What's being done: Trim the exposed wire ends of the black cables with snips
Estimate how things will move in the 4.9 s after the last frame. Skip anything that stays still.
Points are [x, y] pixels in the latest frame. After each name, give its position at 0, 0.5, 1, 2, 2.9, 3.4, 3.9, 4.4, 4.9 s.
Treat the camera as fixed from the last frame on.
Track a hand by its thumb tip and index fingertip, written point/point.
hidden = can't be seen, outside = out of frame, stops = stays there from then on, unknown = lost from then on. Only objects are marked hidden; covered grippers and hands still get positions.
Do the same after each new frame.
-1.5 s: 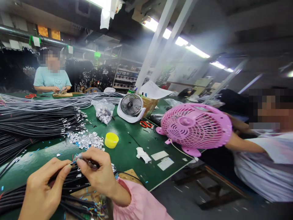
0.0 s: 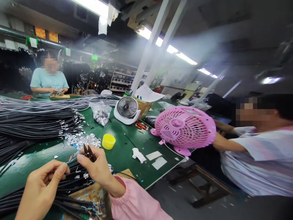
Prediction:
dark metal snips: [90, 154] [89, 173] [90, 158] [90, 163] [87, 165] [82, 171] [97, 143] [81, 137] [81, 154]
black cable: hidden hidden hidden hidden hidden hidden [72, 165] [68, 162] [62, 164]
left hand: [72, 162]/[66, 176] [75, 164]/[72, 172] [73, 168]/[68, 168] [78, 167]/[69, 168] [75, 167]/[71, 161] [76, 166]/[73, 163] [75, 166]/[73, 169] [71, 162]/[72, 161] [62, 164]/[63, 167]
right hand: [74, 157]/[79, 162] [69, 168]/[74, 171] [72, 160]/[74, 167] [74, 162]/[77, 169] [73, 163]/[79, 173] [72, 170]/[74, 174] [87, 137]/[80, 149] [70, 131]/[74, 143] [65, 153]/[75, 164]

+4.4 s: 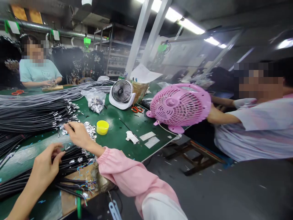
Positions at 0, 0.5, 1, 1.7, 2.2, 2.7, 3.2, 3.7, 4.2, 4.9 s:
dark metal snips: [72, 128] [71, 143] [71, 150] [72, 156] [71, 160] [61, 159] [65, 151] [69, 146] [72, 146] [69, 148]
black cable: [61, 151] [52, 154] [47, 156] [51, 155] [49, 160] [44, 155] [29, 151] [46, 152] [55, 150] [51, 152]
left hand: [63, 151]/[66, 150] [52, 154]/[54, 157] [48, 154]/[49, 158] [50, 154]/[51, 158] [49, 155]/[51, 170] [42, 154]/[37, 173] [38, 149]/[39, 159] [50, 151]/[49, 160] [54, 154]/[58, 161] [49, 150]/[51, 162]
right hand: [60, 123]/[65, 134] [54, 144]/[67, 152] [60, 148]/[55, 148] [58, 155]/[60, 164] [56, 156]/[53, 156] [52, 154]/[46, 154] [50, 150]/[50, 152] [49, 149]/[45, 145] [55, 146]/[49, 142] [54, 150]/[56, 155]

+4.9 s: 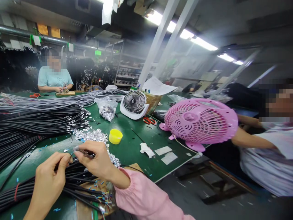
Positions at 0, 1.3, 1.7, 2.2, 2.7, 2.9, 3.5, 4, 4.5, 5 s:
dark metal snips: [87, 153] [90, 149] [86, 161] [87, 157] [88, 158] [88, 158] [88, 159] [86, 159] [82, 163] [79, 166]
black cable: [70, 155] [70, 159] [67, 158] [65, 156] [64, 156] [64, 156] [64, 156] [70, 162] [71, 160] [69, 162]
left hand: [70, 153]/[69, 166] [69, 158]/[73, 162] [69, 157]/[71, 155] [67, 158]/[65, 155] [66, 158]/[66, 155] [66, 158]/[67, 154] [69, 152]/[66, 167] [74, 155]/[71, 171] [73, 157]/[69, 169] [71, 157]/[68, 172]
right hand: [73, 153]/[74, 159] [78, 157]/[84, 160] [75, 163]/[76, 167] [72, 156]/[69, 163] [75, 155]/[74, 170] [74, 155]/[74, 169] [73, 157]/[74, 168] [70, 157]/[77, 166] [76, 156]/[79, 166] [72, 159]/[79, 166]

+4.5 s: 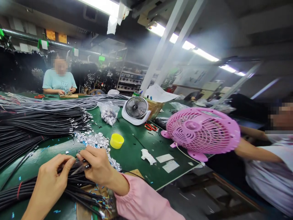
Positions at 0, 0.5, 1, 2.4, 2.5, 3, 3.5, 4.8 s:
dark metal snips: [84, 165] [81, 168] [96, 146] [89, 158] [88, 158] [93, 154] [89, 157] [93, 161]
black cable: [74, 161] [72, 163] [72, 160] [74, 161] [74, 161] [74, 162] [72, 160] [68, 158]
left hand: [76, 158]/[72, 170] [74, 157]/[70, 173] [78, 159]/[70, 170] [79, 158]/[74, 165] [77, 157]/[72, 166] [76, 159]/[71, 168] [76, 159]/[78, 156] [72, 160]/[68, 159]
right hand: [79, 157]/[81, 167] [75, 160]/[81, 168] [83, 145]/[89, 155] [80, 161]/[85, 166] [80, 161]/[86, 165] [80, 155]/[85, 161] [77, 156]/[80, 162] [79, 155]/[76, 165]

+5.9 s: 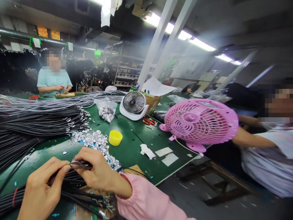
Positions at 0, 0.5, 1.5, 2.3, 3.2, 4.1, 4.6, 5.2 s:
dark metal snips: [82, 165] [85, 148] [87, 154] [78, 164] [91, 154] [87, 173] [91, 156] [89, 159]
left hand: [71, 164]/[72, 170] [68, 160]/[63, 177] [70, 165]/[66, 169] [75, 165]/[70, 171] [78, 168]/[70, 174] [72, 163]/[65, 169] [76, 166]/[69, 172] [78, 164]/[71, 175]
right hand: [71, 165]/[71, 169] [66, 155]/[73, 166] [66, 151]/[76, 162] [68, 160]/[70, 165] [76, 156]/[79, 160] [69, 171]/[76, 172] [74, 159]/[85, 165] [77, 160]/[78, 167]

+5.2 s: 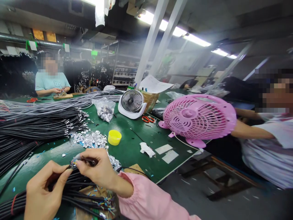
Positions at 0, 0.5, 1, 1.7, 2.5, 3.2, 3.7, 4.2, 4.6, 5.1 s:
dark metal snips: [88, 161] [85, 165] [86, 163] [83, 177] [100, 134] [100, 136] [99, 143] [100, 146] [92, 153] [95, 155]
black cable: hidden hidden hidden hidden [76, 165] [85, 158] [79, 150] [80, 155] [72, 151] [73, 151]
left hand: [76, 167]/[69, 178] [75, 167]/[69, 175] [79, 168]/[74, 172] [65, 167]/[69, 161] [81, 166]/[75, 177] [91, 158]/[92, 155] [86, 149]/[82, 152] [86, 151]/[79, 164] [74, 152]/[73, 153] [79, 151]/[75, 154]
right hand: [75, 162]/[77, 169] [76, 170]/[75, 172] [70, 165]/[78, 171] [71, 175]/[76, 174] [87, 133]/[87, 147] [92, 129]/[89, 139] [84, 139]/[86, 147] [82, 144]/[86, 151] [80, 150]/[77, 157] [81, 149]/[80, 162]

